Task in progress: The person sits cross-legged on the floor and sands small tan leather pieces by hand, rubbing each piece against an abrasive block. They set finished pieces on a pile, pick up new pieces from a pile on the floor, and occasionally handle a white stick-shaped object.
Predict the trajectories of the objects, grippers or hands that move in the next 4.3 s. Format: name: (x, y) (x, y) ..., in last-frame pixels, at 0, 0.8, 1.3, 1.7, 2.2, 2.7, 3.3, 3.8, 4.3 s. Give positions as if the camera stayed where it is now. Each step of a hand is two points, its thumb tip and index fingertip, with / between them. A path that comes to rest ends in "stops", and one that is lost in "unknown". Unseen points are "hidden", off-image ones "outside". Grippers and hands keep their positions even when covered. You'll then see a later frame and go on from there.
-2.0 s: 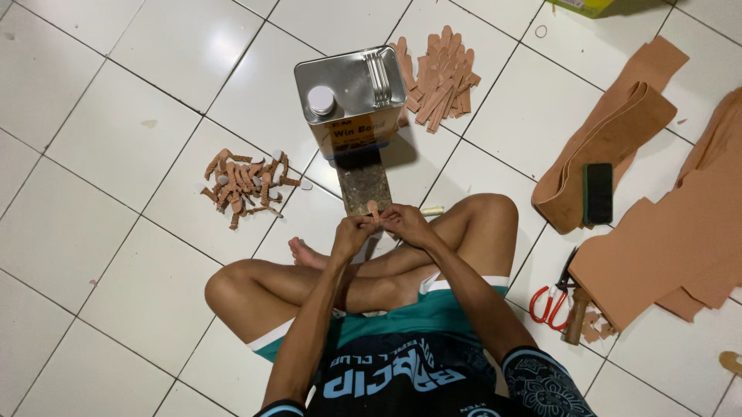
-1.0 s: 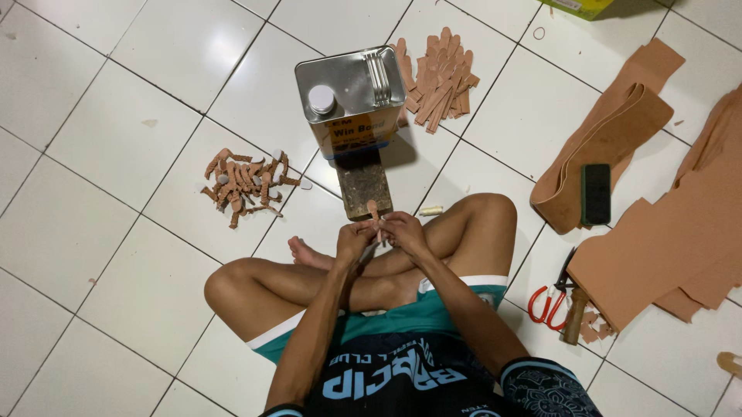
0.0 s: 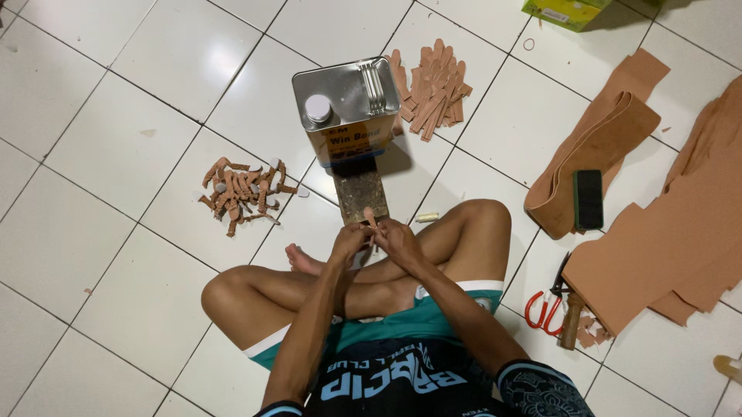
right hand: (377, 232)/(381, 226) (376, 231)/(378, 229) (376, 230)/(378, 232) (377, 232)/(375, 235) (376, 233)/(378, 229) (378, 237)/(382, 233) (378, 236)/(377, 236) (377, 234)/(378, 234) (377, 233)/(375, 239)

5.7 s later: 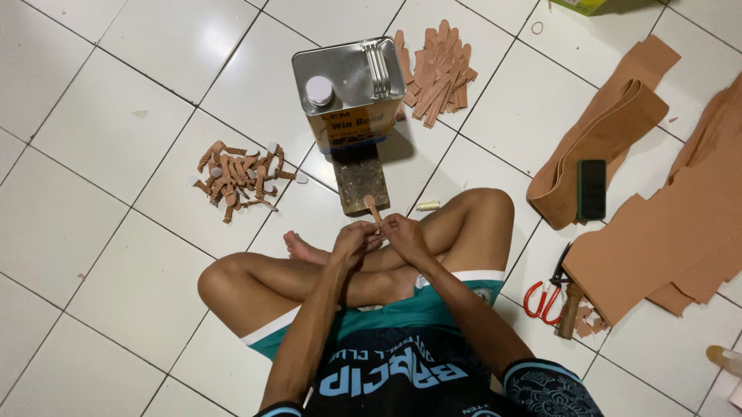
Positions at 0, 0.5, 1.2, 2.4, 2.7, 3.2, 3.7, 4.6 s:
left hand: (375, 224)/(375, 227) (376, 227)/(378, 226) (371, 231)/(373, 228) (374, 230)/(374, 230) (372, 226)/(367, 229) (379, 226)/(382, 228) (379, 224)/(382, 223) (364, 193)/(362, 192)

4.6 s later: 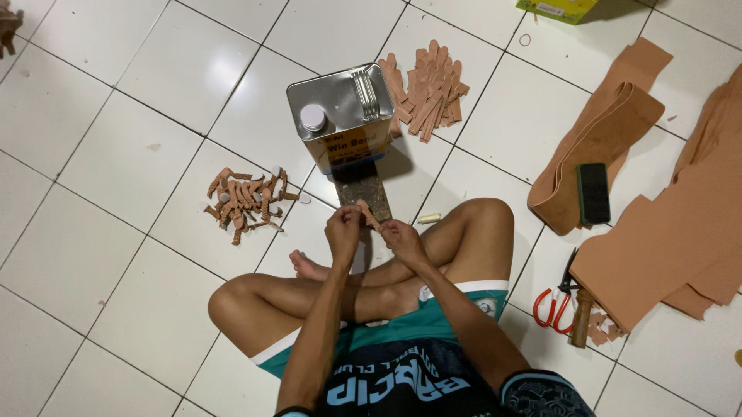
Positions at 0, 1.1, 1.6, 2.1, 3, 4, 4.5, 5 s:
small tan leather piece: (369, 214) (365, 243) (363, 224) (381, 223) (380, 233) (365, 251) (337, 224) (328, 221)
white stick-shaped thread spool: (429, 218) hidden (410, 200) (399, 216) (401, 232) (387, 249) (390, 247) (406, 258)
left hand: (359, 210)/(358, 209) (369, 246)/(367, 239) (364, 230)/(367, 225) (382, 234)/(385, 222) (379, 240)/(381, 231) (371, 254)/(372, 240) (336, 225)/(339, 217) (327, 224)/(330, 217)
right hand: (380, 229)/(379, 233) (421, 215)/(423, 206) (407, 202)/(400, 190) (394, 236)/(397, 208) (385, 251)/(391, 215) (389, 260)/(378, 248) (363, 258)/(364, 257) (375, 267)/(374, 260)

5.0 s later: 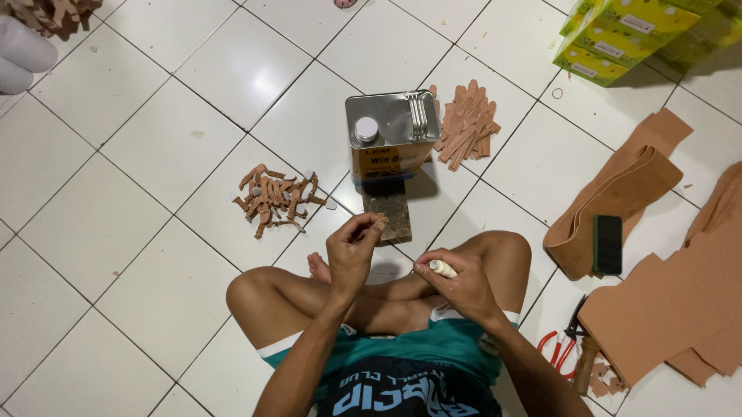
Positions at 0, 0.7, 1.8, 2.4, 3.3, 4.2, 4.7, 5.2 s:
small tan leather piece: (380, 221) (415, 256) (399, 237) (407, 239) hidden (376, 276) (383, 251) (373, 270)
white stick-shaped thread spool: (443, 269) (444, 256) (432, 273) (443, 251) (439, 242) (395, 278) (418, 264) (416, 278)
left hand: (380, 223)/(381, 218) (421, 261)/(423, 250) (403, 247)/(405, 240) (406, 245)/(407, 237) (407, 334)/(421, 276) (392, 287)/(389, 235) (383, 257)/(380, 247) (371, 271)/(360, 257)
right hand: (419, 270)/(417, 264) (426, 259)/(422, 247) (415, 272)/(412, 264) (416, 242)/(410, 236) (413, 230)/(411, 244) (392, 296)/(377, 269) (417, 266)/(404, 259) (391, 278)/(386, 276)

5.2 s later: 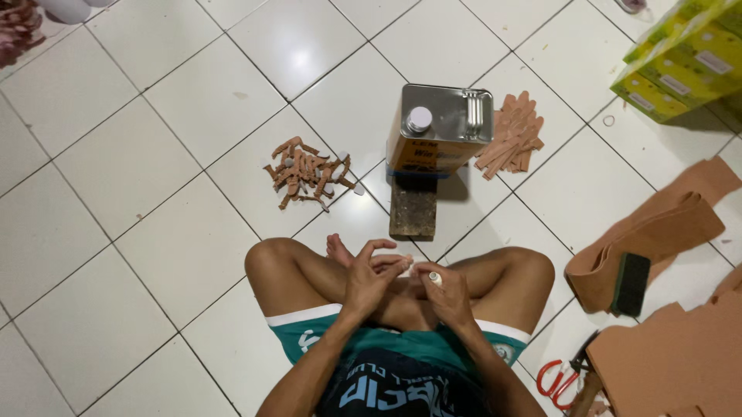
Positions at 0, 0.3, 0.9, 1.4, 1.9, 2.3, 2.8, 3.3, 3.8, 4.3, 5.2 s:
small tan leather piece: (407, 261) (321, 179) hidden hidden hidden hidden hidden hidden hidden hidden hidden
white stick-shaped thread spool: (435, 279) (452, 320) (484, 257) (465, 247) stops
small tan leather strips: hidden hidden hidden hidden (544, 129) (435, 248) (423, 240) (423, 246) stops
left hand: (405, 261)/(394, 245) (326, 184)/(308, 169) (365, 212)/(366, 198) (382, 244)/(380, 234) (392, 240)/(391, 233) (433, 229)/(429, 226) (422, 221)/(416, 228) (421, 223)/(412, 237) (421, 232)/(414, 237) (420, 241)/(416, 242) (425, 241)/(414, 244)
right hand: (422, 273)/(417, 270) (429, 323)/(425, 327) (479, 254)/(483, 243) (504, 173)/(513, 175) (533, 128)/(549, 127) (440, 239)/(441, 235) (432, 222)/(431, 227) (428, 221)/(430, 229) (427, 228)/(429, 232) (427, 238)/(430, 241) (426, 240)/(425, 249)

